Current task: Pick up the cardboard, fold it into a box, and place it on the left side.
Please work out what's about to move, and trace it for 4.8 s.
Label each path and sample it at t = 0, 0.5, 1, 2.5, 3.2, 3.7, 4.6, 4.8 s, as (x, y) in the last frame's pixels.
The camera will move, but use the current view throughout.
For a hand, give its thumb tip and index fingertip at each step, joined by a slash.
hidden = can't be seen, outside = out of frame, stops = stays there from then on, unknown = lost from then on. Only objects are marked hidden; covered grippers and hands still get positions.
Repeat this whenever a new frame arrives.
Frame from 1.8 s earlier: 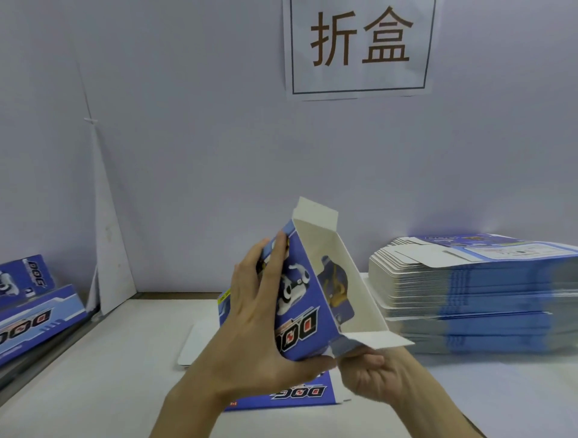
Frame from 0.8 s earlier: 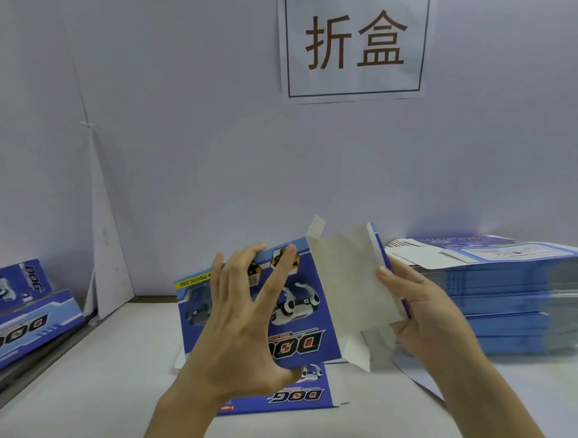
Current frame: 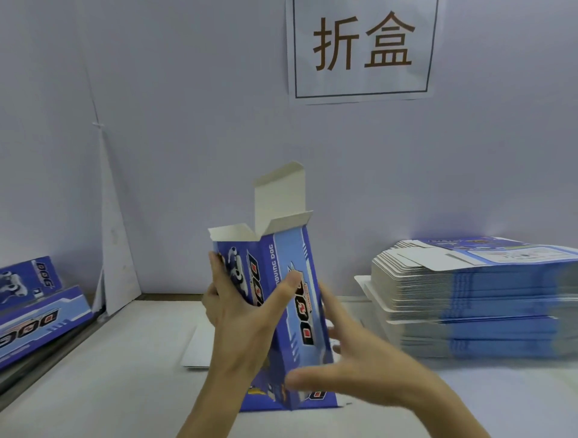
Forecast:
blue DOG toy carton: (275, 303) (303, 268) (296, 267) outside stops
blue DOG toy carton: (271, 397) (271, 397) (271, 397) (274, 358) (273, 351) (255, 252) (321, 253) (322, 256)
left hand: (303, 281)/(233, 246) (279, 281)/(288, 290) (266, 273)/(281, 296) (293, 400)/(289, 367) (284, 381)/(286, 354) (210, 242)/(217, 243) (296, 311)/(259, 239) (301, 310)/(275, 242)
right hand: (284, 385)/(298, 271) (338, 304)/(332, 266) (337, 296)/(334, 258) (292, 358)/(290, 351) (327, 326)/(320, 317) (345, 264)/(354, 241) (351, 261)/(372, 218) (348, 263)/(372, 226)

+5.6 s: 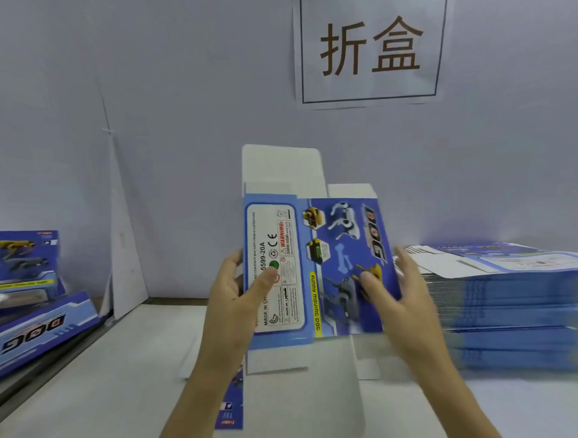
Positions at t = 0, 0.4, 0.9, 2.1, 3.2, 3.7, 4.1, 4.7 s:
blue DOG toy carton: (316, 269) (343, 268) (338, 265) (325, 287) (287, 255) (323, 271) (310, 286) (315, 333)
left hand: (273, 270)/(258, 246) (340, 333)/(273, 248) (313, 340)/(294, 254) (279, 288)/(283, 282) (230, 262)/(227, 258) (280, 282)/(273, 268) (308, 297)/(269, 243) (289, 328)/(290, 285)
right hand: (359, 273)/(377, 243) (394, 261)/(393, 250) (361, 267)/(378, 236) (371, 276)/(363, 274) (355, 267)/(393, 220) (373, 270)/(361, 267) (338, 290)/(338, 263) (358, 310)/(384, 212)

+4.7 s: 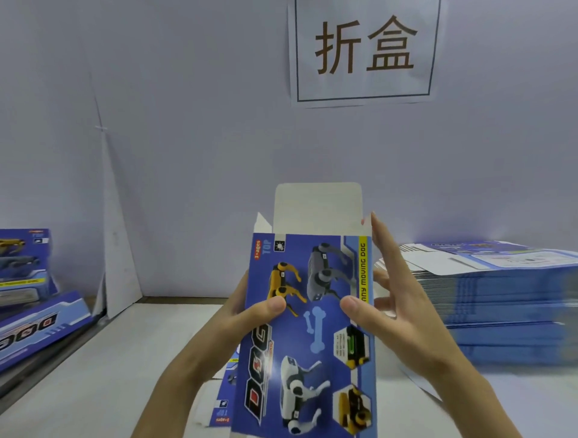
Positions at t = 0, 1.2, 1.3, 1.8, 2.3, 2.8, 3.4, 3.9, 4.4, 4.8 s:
blue DOG toy carton: (309, 330) (319, 344) (324, 344) (321, 350) (313, 288) (285, 266) (298, 278) (307, 292) (298, 302) (291, 302)
left hand: (282, 324)/(284, 283) (281, 290)/(263, 226) (282, 294)/(268, 229) (268, 299)/(262, 304) (280, 281)/(255, 224) (307, 326)/(247, 221) (311, 325)/(241, 207) (325, 351)/(292, 238) (337, 357)/(325, 259) (328, 357)/(323, 273)
right hand: (351, 307)/(377, 210) (360, 300)/(355, 270) (365, 298)/(355, 266) (363, 313)/(355, 277) (344, 289)/(373, 254) (396, 241)/(409, 228) (346, 278)/(338, 291) (410, 248)/(409, 230) (422, 243)/(390, 238) (384, 261)/(378, 249)

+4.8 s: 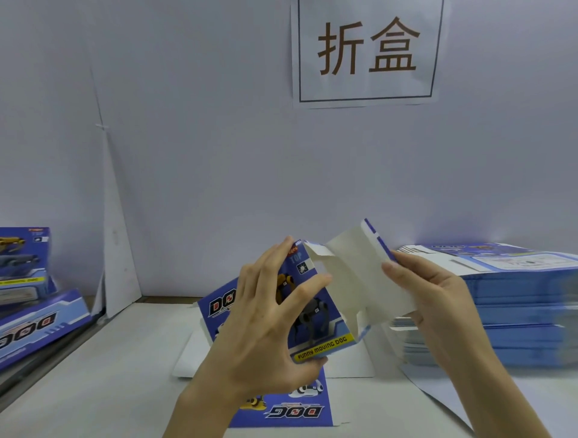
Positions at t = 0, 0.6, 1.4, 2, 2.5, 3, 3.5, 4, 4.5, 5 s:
blue DOG toy carton: (294, 303) (296, 301) (283, 297) (282, 296) (288, 320) (317, 340) (330, 351) (328, 349) (328, 345) (327, 253)
left hand: (330, 359)/(325, 274) (335, 361)/(326, 271) (319, 348)/(307, 267) (334, 345)/(315, 250) (346, 336)/(304, 228) (283, 282)/(276, 228) (277, 269)/(278, 271) (269, 265)/(272, 274) (272, 266)/(272, 272) (211, 236)/(279, 248)
right hand: (386, 263)/(380, 250) (394, 255)/(387, 246) (339, 271)/(329, 241) (327, 291)/(315, 246) (323, 303)/(337, 260) (370, 263)/(361, 252) (367, 273)/(365, 268) (364, 271)/(363, 263) (371, 278)/(351, 233) (320, 316)/(306, 255)

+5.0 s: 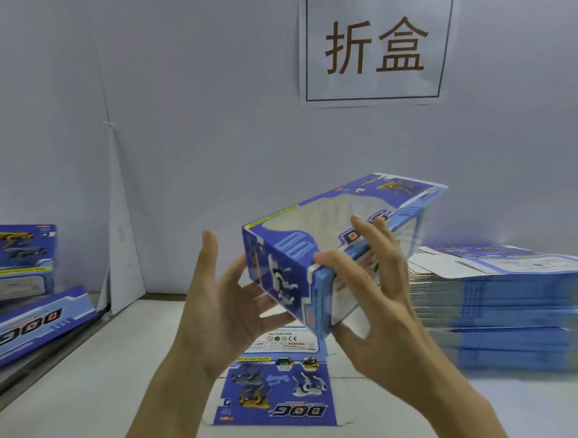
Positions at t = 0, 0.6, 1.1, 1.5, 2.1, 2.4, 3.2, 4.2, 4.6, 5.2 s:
blue DOG toy carton: (334, 253) (362, 253) (320, 291) (296, 329) (302, 358) (300, 354) (305, 324) (329, 306) (306, 303) (295, 303)
left hand: (220, 234)/(286, 247) (278, 293)/(285, 273) (311, 270)/(304, 258) (263, 275)/(274, 281) (280, 290)/(266, 299) (257, 286)/(271, 297) (318, 348)/(277, 277) (368, 373)/(302, 243) (339, 367)/(288, 240) (331, 364)/(302, 241)
right hand: (326, 316)/(314, 255) (358, 288)/(363, 246) (287, 325)/(335, 271) (343, 288)/(355, 268) (359, 289)/(356, 305) (349, 297)/(348, 313) (359, 294)/(351, 307) (370, 274)/(361, 284) (404, 256)/(412, 230) (398, 257)/(386, 248)

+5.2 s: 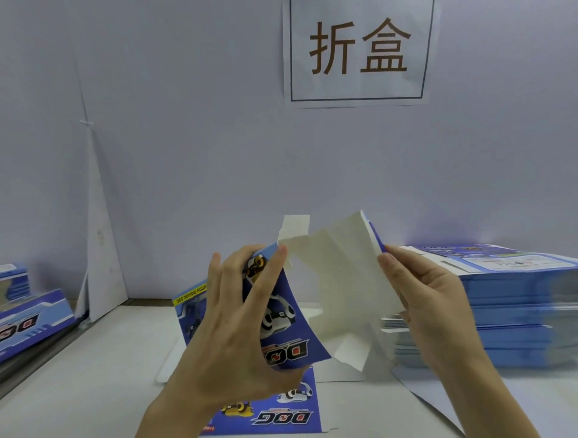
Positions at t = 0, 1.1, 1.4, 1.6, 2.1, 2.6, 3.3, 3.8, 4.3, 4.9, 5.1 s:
blue DOG toy carton: (275, 307) (291, 295) (299, 291) (285, 292) (18, 196) hidden hidden hidden hidden hidden hidden
blue DOG toy carton: (275, 406) (275, 406) (275, 406) (275, 406) (275, 406) (257, 375) (258, 358) (276, 284) (276, 280) (313, 274) (304, 273)
left hand: (313, 370)/(282, 242) (268, 285)/(279, 286) (279, 288)/(267, 263) (271, 324)/(269, 311) (14, 226)/outside (251, 400)/(227, 372) (215, 341)/(186, 323) (215, 262)/(158, 223) (257, 275)/(263, 268) (297, 337)/(249, 254) (292, 334)/(246, 260)
right hand: (381, 257)/(368, 249) (320, 301)/(330, 252) (316, 307)/(313, 270) (307, 302)/(310, 262) (311, 310)/(301, 280) (287, 377)/(299, 345) (273, 413)/(287, 363) (326, 298)/(317, 294) (292, 329)/(285, 278) (360, 276)/(362, 259) (350, 276)/(358, 252)

